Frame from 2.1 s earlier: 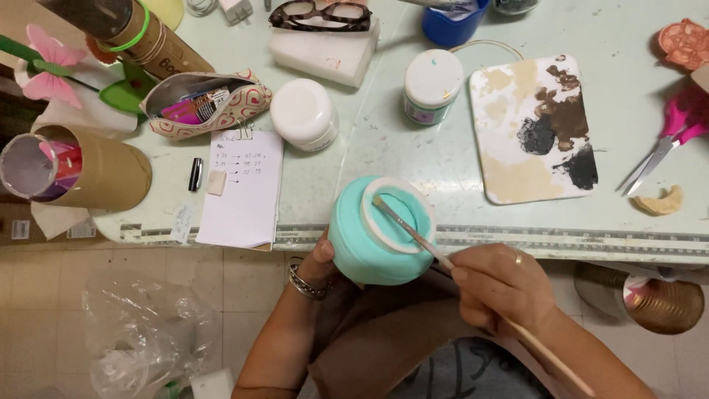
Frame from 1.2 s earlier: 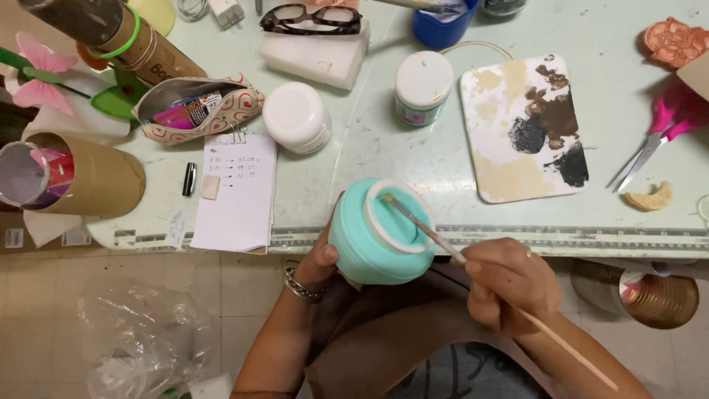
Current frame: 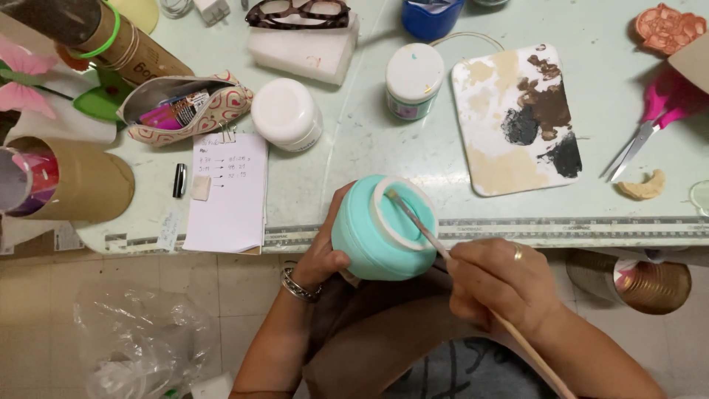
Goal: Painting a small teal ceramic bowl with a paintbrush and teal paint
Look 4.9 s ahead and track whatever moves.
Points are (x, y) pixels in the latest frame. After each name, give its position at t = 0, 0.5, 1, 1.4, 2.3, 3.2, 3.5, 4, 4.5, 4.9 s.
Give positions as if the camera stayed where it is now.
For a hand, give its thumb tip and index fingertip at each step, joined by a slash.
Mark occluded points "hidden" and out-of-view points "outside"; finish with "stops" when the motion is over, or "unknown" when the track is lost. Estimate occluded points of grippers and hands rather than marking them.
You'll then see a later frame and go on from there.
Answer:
small teal ceramic bowl: (384, 227) (413, 185) (418, 189) stops
long wooden paintbrush: (487, 301) (628, 204) outside outside (453, 61) (448, 64) (563, 8) (616, 22) (603, 72) (576, 181)
white paint-flecked jar lid: (415, 71) (415, 71) (415, 71) (409, 64) (394, 37) (394, 39) (402, 56) (414, 72) stops
left hand: (344, 259)/(361, 183) (416, 239)/(362, 155) (362, 119)/(361, 80) (425, 84)/(397, 25) (380, 43)/(380, 27) (379, 44)/(383, 31) (403, 63)/(397, 28) (428, 105)/(421, 56) (414, 105)/(397, 39) (418, 251)/(371, 144)
right hand: (459, 282)/(452, 263) (634, 207)/(637, 194) outside outside (432, 55)/(429, 61) (430, 59)/(429, 64) outside/(553, 5) (633, 75)/(634, 56) (648, 11)/(644, 23) (616, 182)/(610, 182)

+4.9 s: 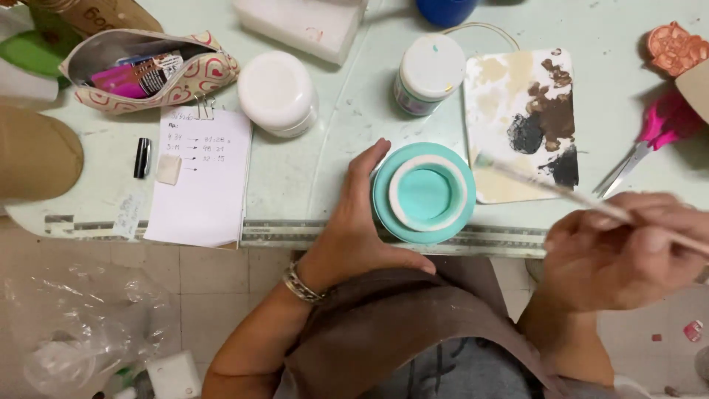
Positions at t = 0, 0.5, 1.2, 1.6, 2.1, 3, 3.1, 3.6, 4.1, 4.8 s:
small teal ceramic bowl: (423, 193) (420, 192) (422, 191) (421, 193) (423, 194) (404, 176) stops
long wooden paintbrush: (607, 208) (517, 243) (513, 262) (531, 241) (563, 205) (555, 312) (554, 312) (542, 311) (541, 310) (560, 301)
left hand: (428, 269)/(382, 142) (429, 255)/(379, 150) (433, 250)/(381, 150) (435, 251)/(385, 152) (433, 254)/(391, 152) (417, 212)/(371, 168) (419, 215)/(370, 165) (421, 215)/(374, 170) (429, 216)/(378, 172) (424, 213)/(379, 173)
right hand: (653, 217)/(645, 214) (507, 236)/(509, 229) (497, 245)/(495, 239) (519, 234)/(503, 235) (548, 200)/(545, 204) (516, 289)/(508, 285) (524, 291)/(509, 285) (502, 286)/(501, 286) (512, 286)/(502, 289) (530, 275)/(514, 274)

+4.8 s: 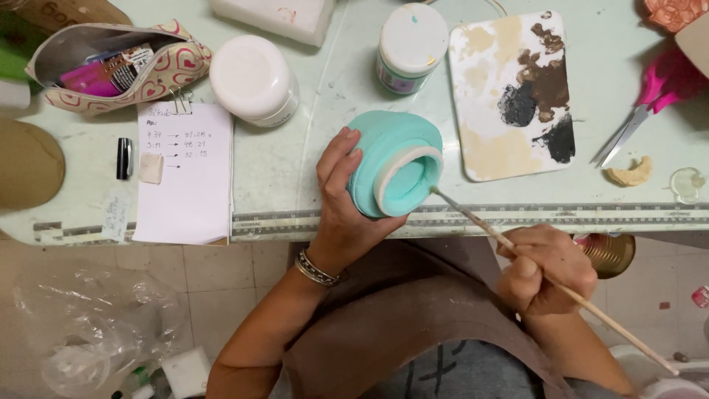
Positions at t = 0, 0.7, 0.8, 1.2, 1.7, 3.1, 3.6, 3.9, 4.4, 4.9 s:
small teal ceramic bowl: (394, 164) (395, 166) (397, 165) (401, 161) (408, 151) stops
long wooden paintbrush: (554, 280) (540, 286) (537, 266) (604, 266) outside (484, 38) (543, 33) outside outside (597, 204)
white paint-flecked jar lid: (414, 37) (414, 37) (414, 37) (414, 37) (414, 37) outside (389, 15) (403, 31) (408, 40) (408, 40)
left hand: (411, 198)/(358, 158) (413, 196)/(375, 170) (413, 194)/(378, 171) (424, 217)/(354, 131) (414, 86)/outside outside (396, 34)/outside (410, 64)/outside (396, 65)/outside (432, 219)/(341, 119)
right hand: (522, 256)/(507, 255) (509, 258)/(505, 266) (507, 246)/(512, 251) (603, 250)/(618, 268) outside (450, 27)/(447, 31) (496, 19)/(491, 26) outside outside (585, 190)/(580, 185)

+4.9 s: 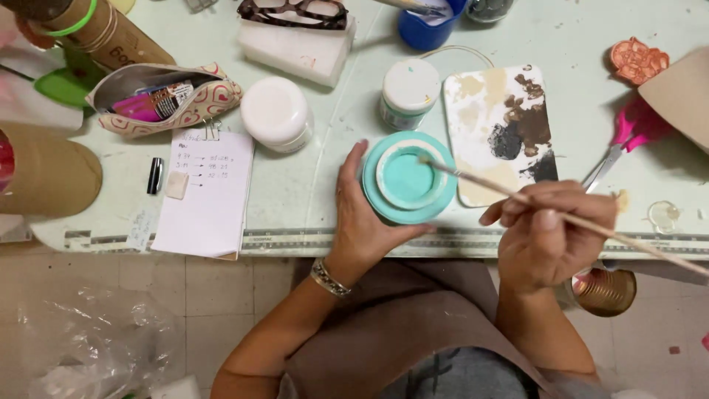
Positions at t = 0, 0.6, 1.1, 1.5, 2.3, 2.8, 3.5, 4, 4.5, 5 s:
small teal ceramic bowl: (408, 178) (410, 207) (412, 208) (413, 209) (412, 208) (412, 209) (412, 208) (421, 204) stops
long wooden paintbrush: (565, 216) (514, 323) (512, 336) (514, 334) (529, 311) (527, 307) (568, 292) (622, 29) (500, 74) (456, 83)
white paint-flecked jar lid: (412, 84) (412, 84) (412, 84) (412, 84) (412, 84) (412, 84) (412, 84) (412, 84) (392, 50) (392, 48)
left hand: (432, 234)/(355, 146) (417, 247)/(377, 189) (420, 249)/(379, 189) (419, 245)/(382, 189) (418, 244)/(382, 189) (419, 244)/(380, 189) (422, 253)/(376, 177) (420, 118)/(406, 50) (387, 48)/(388, 34) (384, 49)/(392, 34)
right hand: (555, 205)/(551, 201) (480, 309)/(471, 298) (467, 312)/(462, 300) (468, 306)/(464, 300) (490, 272)/(488, 270) (485, 270)/(483, 272) (532, 257)/(529, 256) (607, 32)/(599, 29) (481, 66)/(472, 70) (440, 79)/(437, 76)

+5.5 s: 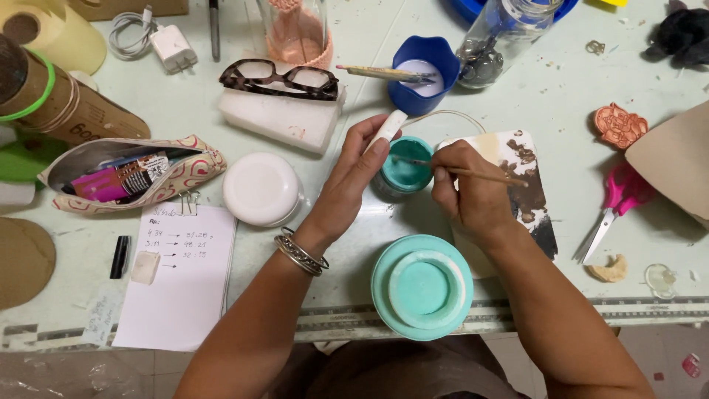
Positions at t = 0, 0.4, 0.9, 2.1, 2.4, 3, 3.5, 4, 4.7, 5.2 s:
small teal ceramic bowl: (422, 287) (422, 287) (422, 287) (422, 287) (422, 287) (426, 295) (428, 299) (429, 302) (429, 299) (426, 297)
long wooden paintbrush: (459, 171) (471, 170) (488, 173) (591, 379) (585, 380) outside outside outside outside outside
white paint-flecked jar lid: (387, 130) (388, 131) (397, 150) (413, 166) stops
left hand: (382, 143)/(387, 117) (384, 144)/(388, 117) (411, 170)/(399, 127) (437, 212)/(433, 153) outside/(364, 263) (442, 370)/(384, 272) (442, 356)/(389, 287) (442, 364)/(391, 296) (444, 352)/(392, 290) (442, 347)/(392, 286)
right hand: (439, 166)/(434, 162) (449, 164)/(444, 164) (460, 167)/(456, 168) (558, 360)/(563, 346) (541, 348)/(517, 334) (527, 365)/(516, 347) (538, 397)/(538, 392) outside outside outside

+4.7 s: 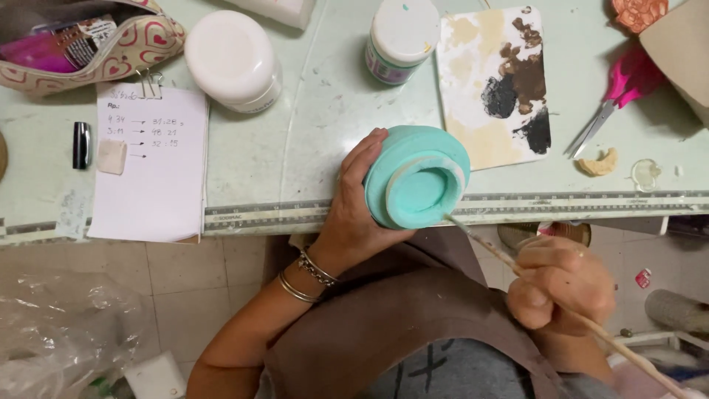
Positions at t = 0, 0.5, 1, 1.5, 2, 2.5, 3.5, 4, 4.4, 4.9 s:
long wooden paintbrush: (571, 310) (595, 299) (610, 287) (592, 291) (568, 291) (610, 294) (616, 262) (595, 261) (551, 275) (563, 292)
right hand: (531, 267)/(520, 280) (553, 257)/(586, 279) (565, 247)/(547, 249) (550, 245)/(537, 248) (535, 252)/(524, 248) (554, 254)/(552, 250) (581, 242)/(544, 245) (545, 229)/(529, 224) (507, 250)/(494, 245) (539, 255)/(525, 258)

